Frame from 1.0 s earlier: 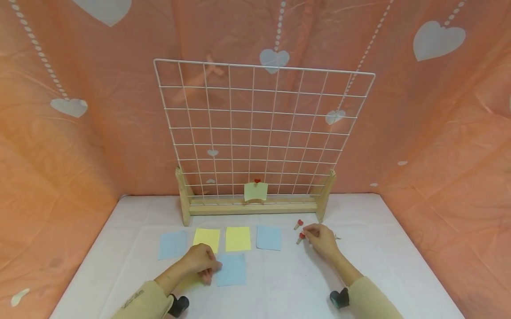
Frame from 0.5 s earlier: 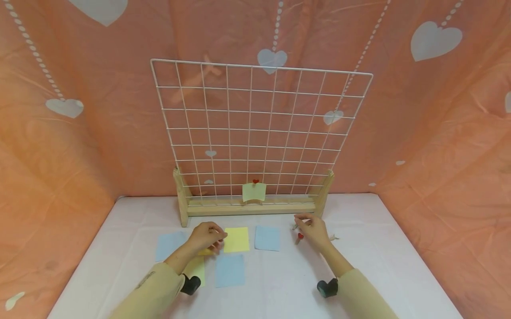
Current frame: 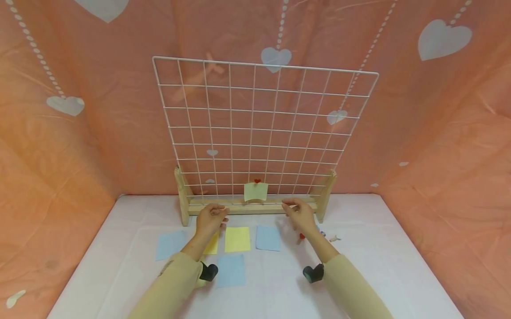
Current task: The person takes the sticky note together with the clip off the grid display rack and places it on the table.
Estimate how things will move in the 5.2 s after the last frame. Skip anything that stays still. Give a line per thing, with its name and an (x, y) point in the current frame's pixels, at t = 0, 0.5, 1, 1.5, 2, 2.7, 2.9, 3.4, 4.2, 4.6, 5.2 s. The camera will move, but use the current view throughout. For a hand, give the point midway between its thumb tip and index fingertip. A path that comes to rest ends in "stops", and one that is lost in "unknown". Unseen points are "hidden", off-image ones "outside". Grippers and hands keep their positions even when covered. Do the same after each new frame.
light green sticky note: (255, 191) (255, 191) (255, 191) (255, 191) (253, 192) (253, 195) (253, 197) (250, 202) (251, 220) (252, 230) (255, 240)
wooden clip with red heart: (257, 182) (257, 182) (257, 182) (257, 181) (257, 181) (258, 183) (259, 184) (267, 185) (280, 201) (287, 208) (290, 218)
left hand: (224, 210) (227, 201) (234, 196) (241, 194) (243, 194) (243, 195) (241, 197) (236, 203) (236, 219) (237, 230) (240, 240)
right hand: (280, 204) (269, 191) (262, 185) (256, 181) (254, 181) (253, 183) (255, 183) (264, 183) (277, 199) (283, 206) (288, 216)

